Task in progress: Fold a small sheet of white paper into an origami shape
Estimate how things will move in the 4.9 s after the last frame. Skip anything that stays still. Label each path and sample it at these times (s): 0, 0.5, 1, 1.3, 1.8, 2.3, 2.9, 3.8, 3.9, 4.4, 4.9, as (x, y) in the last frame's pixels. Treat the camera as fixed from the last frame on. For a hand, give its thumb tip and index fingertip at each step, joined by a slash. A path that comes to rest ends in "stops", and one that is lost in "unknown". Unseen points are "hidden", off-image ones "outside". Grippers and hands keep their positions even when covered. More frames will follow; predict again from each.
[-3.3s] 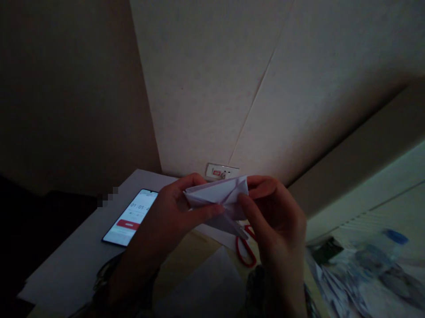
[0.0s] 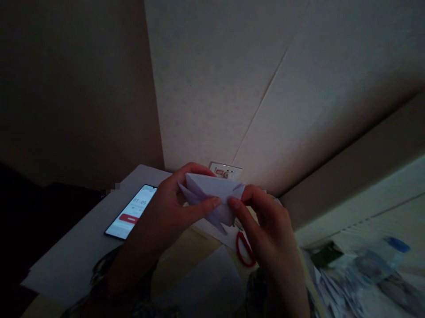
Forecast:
folded white origami paper: (214, 196) (214, 197) (214, 187) (206, 194) (213, 206) (211, 201) (208, 194) (207, 199) (206, 203) (211, 203) (214, 206)
left hand: (223, 198)/(213, 180) (219, 211)/(214, 165) (218, 192)/(202, 151) (210, 199)/(201, 156) (220, 208)/(215, 171) (220, 200)/(211, 168) (213, 194)/(205, 164) (212, 206)/(207, 161) (210, 208)/(207, 162) (223, 203)/(217, 172) (223, 207)/(222, 185)
right hand: (230, 197)/(235, 213) (235, 194)/(237, 213) (219, 206)/(221, 216) (233, 199)/(240, 188) (236, 203)/(230, 204) (243, 209)/(230, 218) (250, 208)/(243, 194) (238, 199)/(238, 204) (238, 200)/(238, 206) (233, 200)/(240, 191) (233, 199)/(235, 206)

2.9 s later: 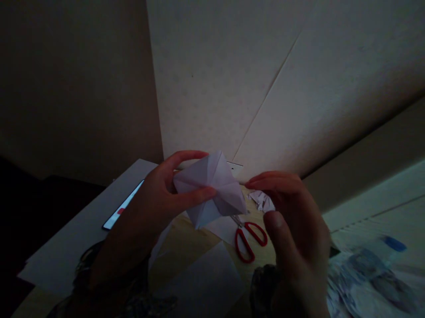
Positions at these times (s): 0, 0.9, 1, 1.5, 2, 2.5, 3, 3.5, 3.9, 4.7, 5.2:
folded white origami paper: (211, 189) (211, 195) (210, 198) (215, 198) (218, 202) (219, 209) (219, 210) (219, 210) (219, 212) (220, 209) (222, 217)
left hand: (218, 190)/(208, 159) (216, 202)/(210, 156) (214, 205)/(210, 156) (228, 200)/(221, 167) (227, 203)/(227, 180) (232, 202)/(226, 196) (232, 204)/(229, 196) (234, 205)/(231, 198) (233, 202)/(230, 201) (232, 198)/(224, 205) (235, 201)/(224, 208)
right hand: (258, 205)/(251, 190) (244, 195)/(244, 200) (244, 196)/(244, 203) (238, 196)/(247, 187) (238, 195)/(241, 202) (236, 199)/(242, 196) (242, 196)/(244, 201) (244, 195)/(248, 193) (242, 196)/(243, 210) (247, 198)/(248, 213) (250, 200)/(249, 216)

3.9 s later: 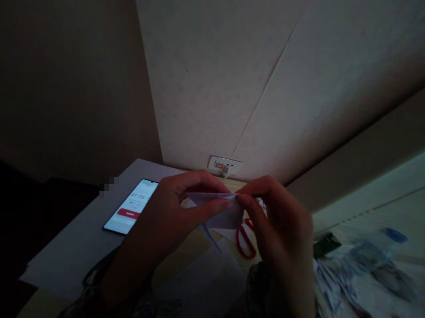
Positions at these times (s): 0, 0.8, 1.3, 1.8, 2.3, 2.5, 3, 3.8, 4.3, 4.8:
folded white origami paper: (217, 209) (218, 206) (220, 214) (220, 215) (218, 214) (221, 220) (219, 202) (218, 202) (221, 201) (220, 194)
left hand: (231, 199)/(228, 197) (230, 195)/(222, 202) (233, 198)/(222, 205) (229, 207)/(222, 210) (224, 206)/(222, 209) (228, 212)/(223, 216) (217, 192)/(211, 190) (226, 203)/(225, 190) (226, 205)/(225, 202) (224, 197)/(222, 201)
right hand: (240, 193)/(241, 206) (245, 194)/(246, 210) (248, 196)/(247, 212) (243, 196)/(243, 206) (231, 199)/(237, 212) (232, 197)/(236, 210) (250, 203)/(252, 178) (242, 197)/(245, 182) (247, 203)/(237, 208) (253, 203)/(238, 200)

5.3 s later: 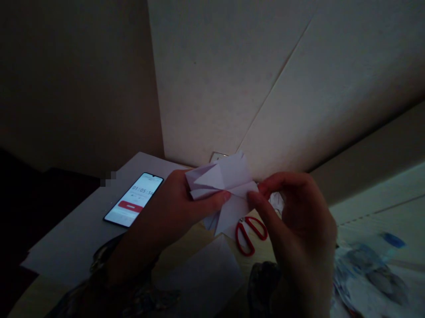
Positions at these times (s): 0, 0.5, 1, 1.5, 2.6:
left hand: (228, 195)/(224, 200) (233, 190)/(225, 194) (234, 187)/(224, 187) (234, 185)/(224, 187) (233, 189)/(219, 170)
right hand: (251, 192)/(263, 191) (250, 193)/(257, 191) (252, 186)/(254, 191) (251, 189)/(257, 193) (248, 188)/(245, 200)

